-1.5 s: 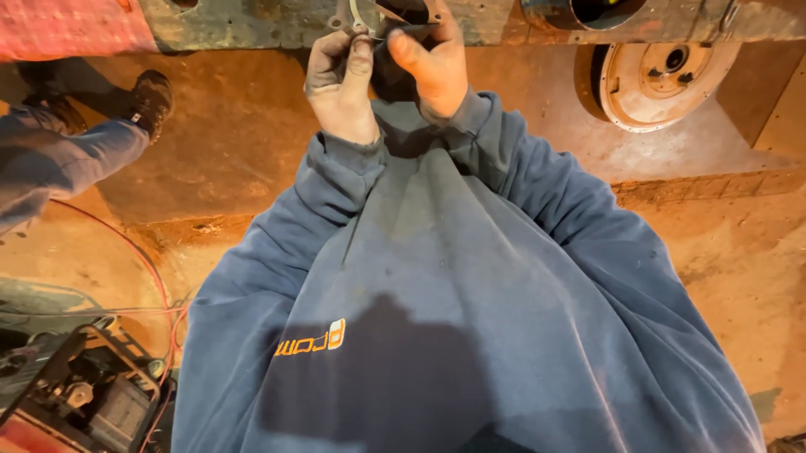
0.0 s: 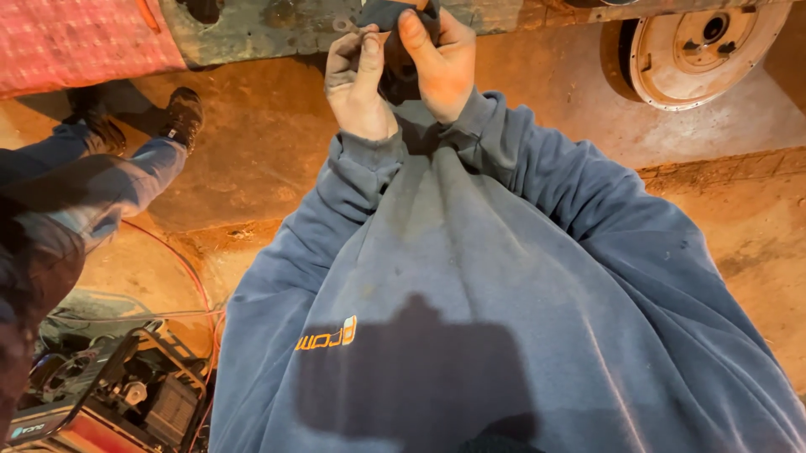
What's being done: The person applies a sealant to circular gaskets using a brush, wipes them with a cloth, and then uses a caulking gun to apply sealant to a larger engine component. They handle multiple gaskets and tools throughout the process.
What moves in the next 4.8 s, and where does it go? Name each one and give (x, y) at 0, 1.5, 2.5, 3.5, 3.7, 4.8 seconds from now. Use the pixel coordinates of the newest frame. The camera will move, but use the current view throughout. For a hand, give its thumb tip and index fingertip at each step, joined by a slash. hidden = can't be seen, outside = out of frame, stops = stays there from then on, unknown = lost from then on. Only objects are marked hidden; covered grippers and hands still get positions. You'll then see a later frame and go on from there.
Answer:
round gasket with crossbar: (398, 4) (409, 1) (395, 5) (386, 14) (385, 17) (393, 1)
dark cloth: (401, 31) (415, 20) (396, 30) (392, 34) (394, 39) (419, 34)
left hand: (370, 45)/(363, 37) (391, 47)/(378, 5) (385, 51)/(377, 28) (362, 40)/(355, 16) (356, 34)/(353, 30) (390, 55)/(388, 38)
right hand: (406, 25)/(393, 24) (422, 23)/(414, 3) (411, 33)/(399, 18) (406, 38)/(406, 23) (401, 49)/(403, 30) (428, 28)/(421, 4)

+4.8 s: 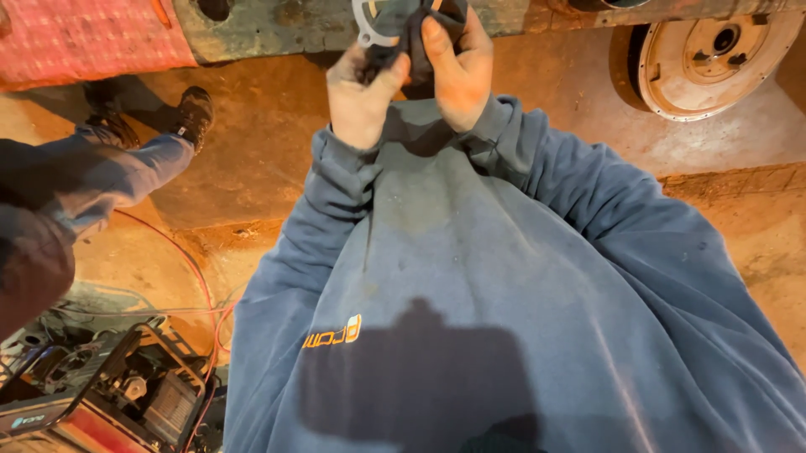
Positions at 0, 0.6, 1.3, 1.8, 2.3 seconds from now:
round gasket with crossbar: (397, 6) (388, 20) hidden hidden hidden
dark cloth: (423, 38) (423, 40) (454, 84) (426, 141) (400, 131)
left hand: (394, 59)/(392, 42) (356, 59)/(364, 47) outside unknown
right hand: (432, 32)/(425, 8) (437, 29)/(431, 3) (473, 84)/(462, 73) (442, 153)/(434, 138) (416, 148)/(412, 126)

